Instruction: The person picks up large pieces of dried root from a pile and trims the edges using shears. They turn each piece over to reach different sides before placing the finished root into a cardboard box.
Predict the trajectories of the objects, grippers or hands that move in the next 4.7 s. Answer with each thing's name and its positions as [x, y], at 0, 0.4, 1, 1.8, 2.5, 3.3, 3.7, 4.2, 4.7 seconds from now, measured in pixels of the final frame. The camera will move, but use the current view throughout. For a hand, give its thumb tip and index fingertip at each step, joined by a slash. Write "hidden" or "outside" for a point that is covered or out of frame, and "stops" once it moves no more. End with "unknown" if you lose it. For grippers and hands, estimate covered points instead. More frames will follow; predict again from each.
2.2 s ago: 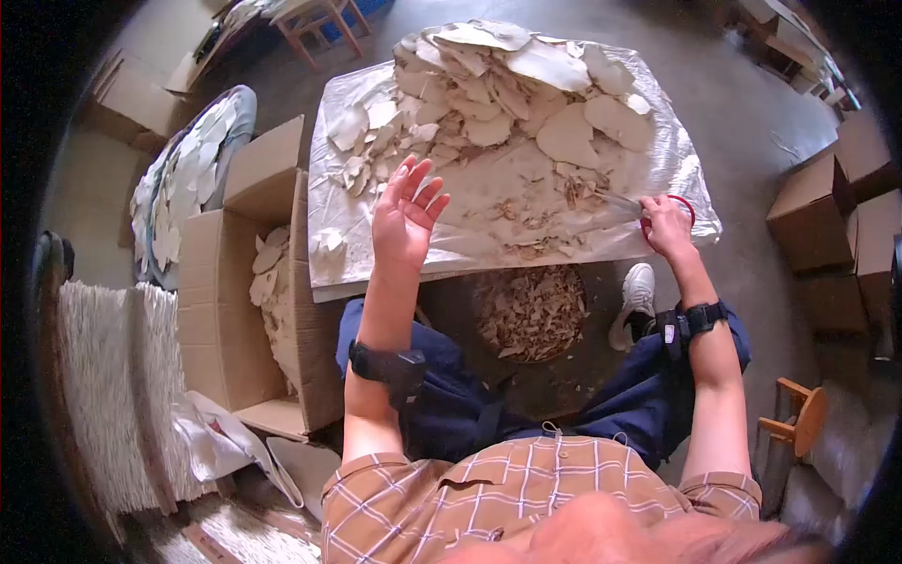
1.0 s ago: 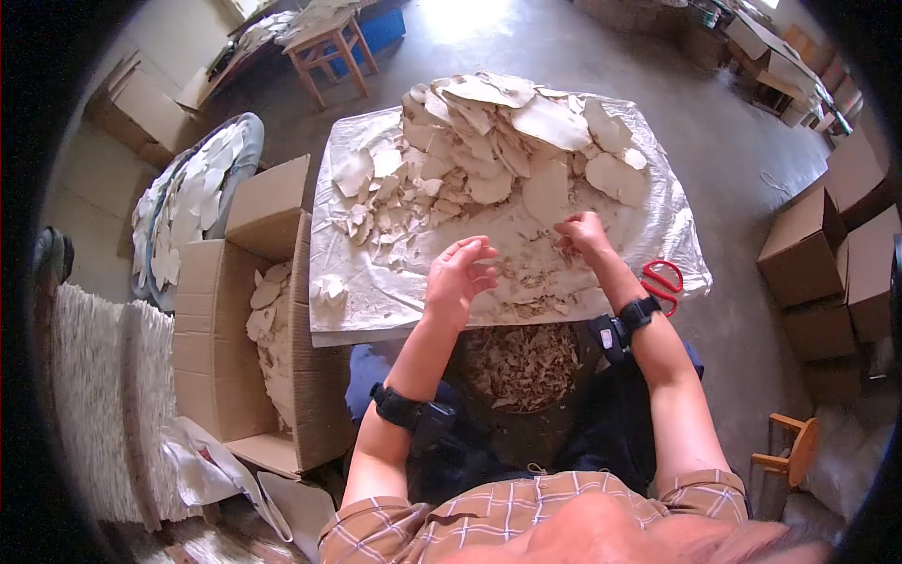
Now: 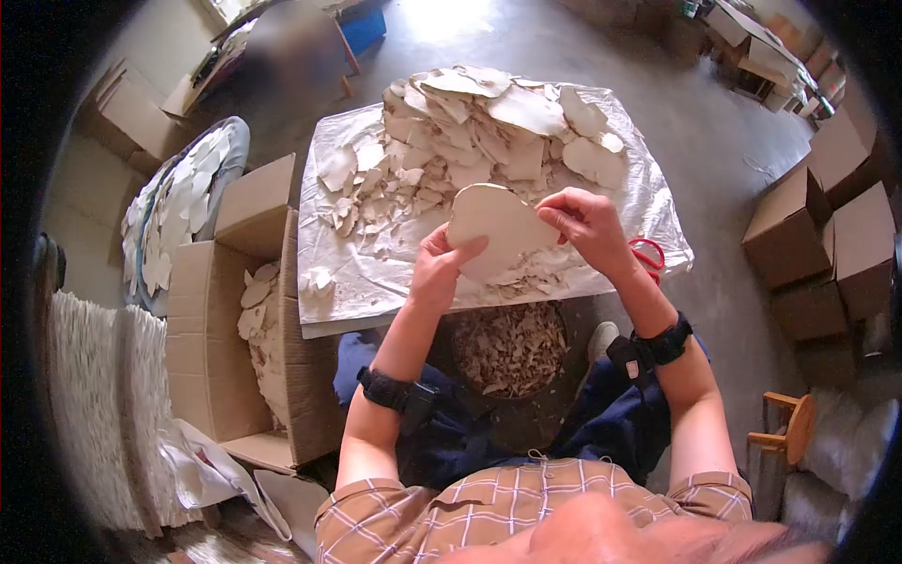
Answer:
pointed dried root slice: [499, 228] [512, 242] [505, 241] [440, 206] [453, 213] hidden hidden hidden hidden
large round brown-spotted root slice: [527, 110] [527, 110] [527, 110] [527, 110] [527, 110] [527, 110] [527, 110] [541, 127] [492, 190]
left hand: [482, 239]/[483, 223] [494, 250]/[496, 235] [488, 248]/[492, 236] [432, 213]/[434, 200] [441, 223]/[437, 214] [369, 228]/[374, 219] [416, 211]/[420, 200] [447, 215]/[450, 205] [435, 199]/[438, 197]
right hand: [544, 208]/[541, 210] [546, 207]/[538, 207] [539, 208]/[538, 206] [497, 227]/[490, 240] [509, 233]/[523, 237] [513, 223]/[518, 219] [552, 136]/[543, 143] [569, 158]/[566, 162] [584, 168]/[577, 162]

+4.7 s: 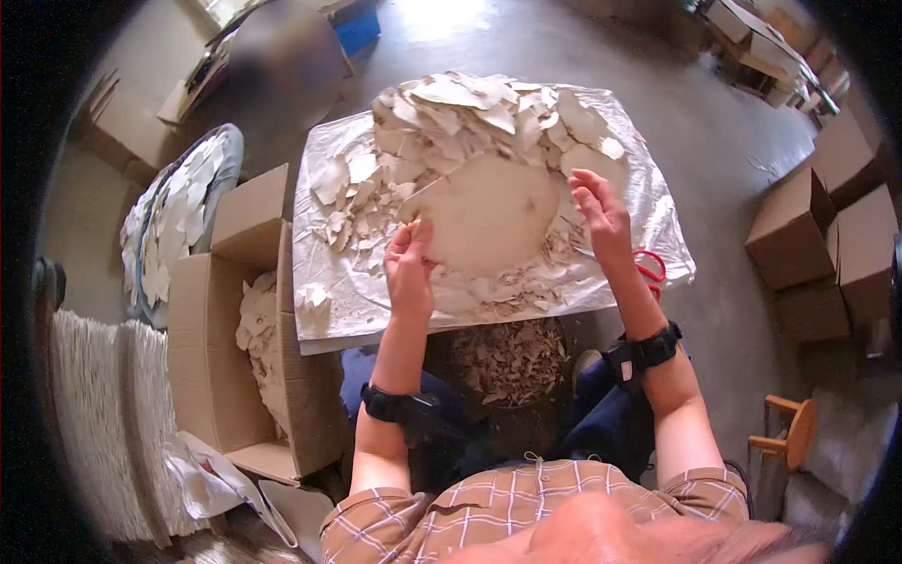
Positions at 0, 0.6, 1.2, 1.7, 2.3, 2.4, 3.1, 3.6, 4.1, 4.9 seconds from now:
large round brown-spotted root slice: [483, 214] [493, 255] [482, 249] [458, 252] [477, 249] [478, 255] [497, 200] [449, 192] [454, 182] [441, 195]
left hand: [425, 224]/[428, 221] [438, 222]/[447, 221] [458, 240]/[455, 228] [421, 240]/[415, 229] [444, 235]/[441, 226] [448, 240]/[446, 227] [478, 251]/[481, 247] [455, 221]/[444, 202] [462, 225]/[451, 206] [453, 212]/[446, 213]
right hand: [582, 186]/[574, 179] [547, 217]/[543, 223] [541, 211]/[547, 216] [565, 188]/[556, 203] [561, 186]/[549, 197] [566, 184]/[553, 200] [555, 195]/[547, 193] [522, 219]/[514, 215] [515, 238]/[505, 238] [479, 259]/[477, 258]

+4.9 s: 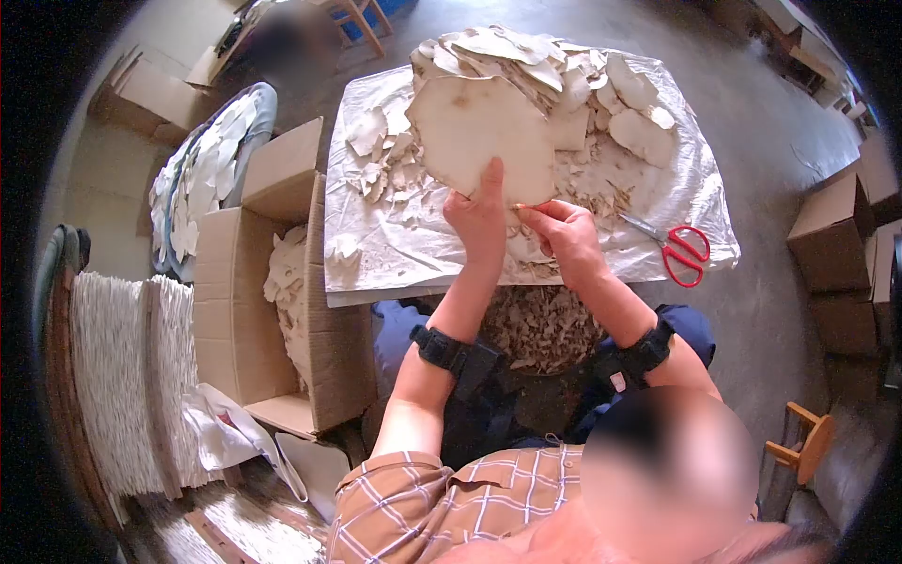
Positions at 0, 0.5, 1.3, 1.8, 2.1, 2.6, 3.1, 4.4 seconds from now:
red-handled shears: [669, 245] [669, 245] [669, 245] [669, 245] [669, 245] [661, 239] [656, 241] [534, 257]
large round brown-spotted root slice: [483, 141] [468, 132] [482, 145] [459, 153] [478, 156] [451, 156] [417, 150] [431, 143]
left hand: [495, 162]/[488, 163] [482, 156]/[477, 156] [484, 166]/[489, 166] [467, 187]/[469, 189] [480, 182]/[478, 183] [428, 172]/[447, 182] [390, 174]/[420, 176] [402, 172]/[434, 197]
right hand: [521, 213]/[518, 212] [519, 207]/[514, 207] [515, 229]/[527, 232] [493, 242]/[502, 239] [502, 246]/[507, 242] [662, 237]/[664, 230] [660, 252]/[659, 230] [523, 273]/[543, 252]

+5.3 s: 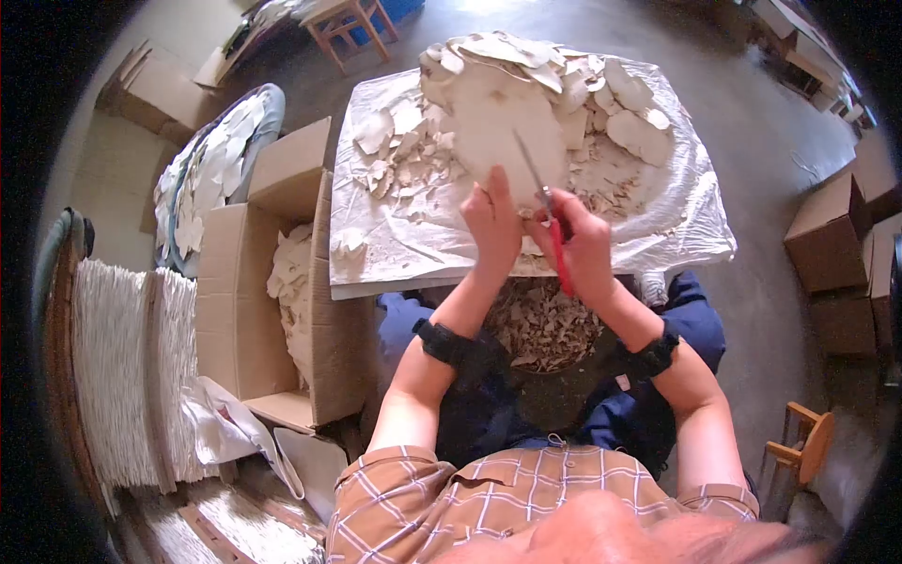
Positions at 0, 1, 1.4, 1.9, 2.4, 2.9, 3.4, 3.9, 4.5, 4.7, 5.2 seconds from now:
red-handled shears: [550, 214] [581, 178] [591, 190] [612, 171] [598, 210] [601, 225] [598, 223] [593, 227] [595, 221] [597, 217] [638, 187]
large round brown-spotted root slice: [505, 134] [535, 137] [544, 181] [516, 186] [476, 173] [478, 179] [475, 194] [485, 194] [489, 197] [484, 193] [524, 231]
left hand: [491, 167]/[501, 189] [547, 191]/[547, 199] [535, 213]/[532, 217] [485, 212]/[490, 196] [443, 192]/[441, 174] [444, 196]/[442, 177] [437, 208]/[439, 187] [450, 208]/[449, 191] [453, 210]/[455, 193] [447, 211]/[447, 191] [486, 244]/[488, 226]
right hand: [543, 222]/[552, 195] [565, 198]/[573, 168] [579, 186]/[585, 157] [587, 186]/[583, 175] [576, 224]/[596, 195] [572, 239]/[591, 215] [576, 243]/[592, 216] [568, 244]/[592, 217] [572, 232]/[596, 214] [577, 230]/[589, 223] [598, 206]/[604, 181]

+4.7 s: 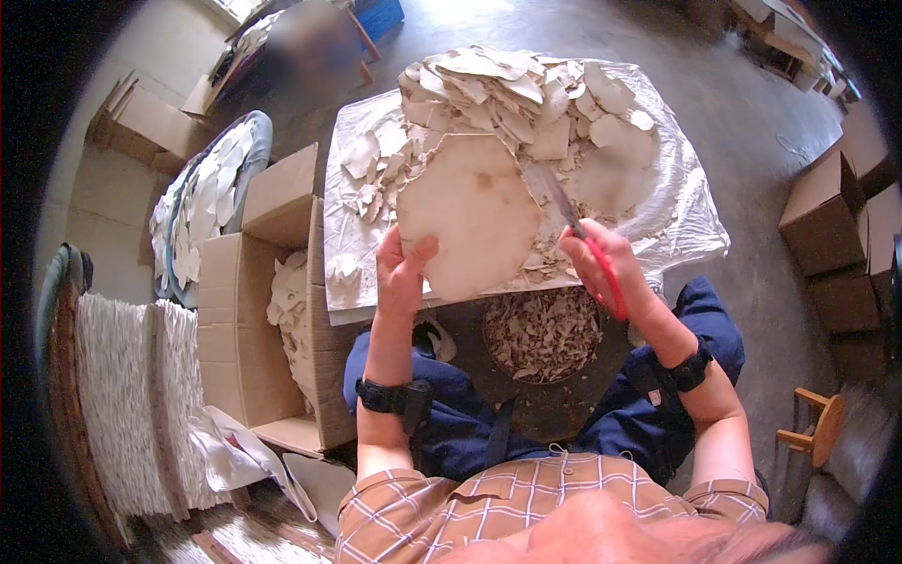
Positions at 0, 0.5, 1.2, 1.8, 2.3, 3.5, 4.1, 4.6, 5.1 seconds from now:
red-handled shears: [579, 234] [613, 198] [616, 202] [577, 264] [577, 287] [586, 248] [563, 268] [565, 275] [554, 269]
large round brown-spotted root slice: [468, 216] [511, 250] [486, 219] [475, 296] [471, 309] [480, 272] [486, 293] [481, 301] [504, 311]
left hand: [432, 236]/[431, 216] [474, 266]/[474, 247] [448, 252]/[453, 238] [441, 298]/[440, 274] [440, 307]/[443, 285] [448, 281]/[442, 258] [460, 292]/[462, 269] [461, 298]/[464, 274] [497, 306]/[497, 284]
right hand: [563, 245]/[575, 237] [582, 220]/[587, 193] [589, 212]/[596, 200] [580, 283]/[579, 249] [583, 310]/[574, 274] [570, 275]/[572, 250] [562, 290]/[562, 257] [558, 297]/[564, 269] [538, 276]/[532, 244]

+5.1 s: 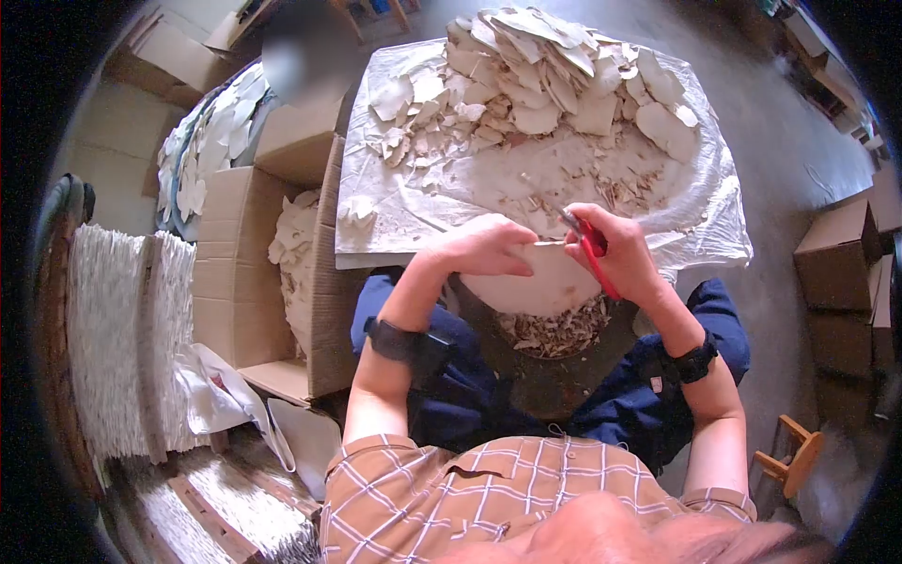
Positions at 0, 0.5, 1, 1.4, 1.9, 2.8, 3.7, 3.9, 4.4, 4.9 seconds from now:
red-handled shears: [588, 243] [592, 194] [607, 242] [637, 210] [712, 173] [678, 149] stops
large round brown-spotted root slice: [533, 276] [488, 250] [269, 241] hidden hidden hidden hidden hidden hidden hidden
oblong dried root slice: [665, 131] [665, 131] [665, 131] [665, 131] [665, 131] [665, 131] [671, 115] [697, 113] [555, 116] [559, 121]
left hand: [526, 271]/[528, 248] [472, 240]/[476, 220] [269, 240]/[286, 231] [403, 134]/[413, 126] [517, 99]/[525, 93] [423, 133]/[431, 122] [475, 134]/[484, 127] [483, 134]/[493, 124] [533, 123]/[535, 119] [534, 127]/[537, 125]
right hand: [575, 246]/[574, 212] [615, 198]/[620, 171] [629, 227]/[634, 197] [644, 215]/[642, 200] [674, 215]/[667, 198] [647, 136]/[656, 121] [679, 148]/[683, 133] [698, 139]/[703, 138] [599, 133]/[581, 133] [603, 132]/[597, 140]

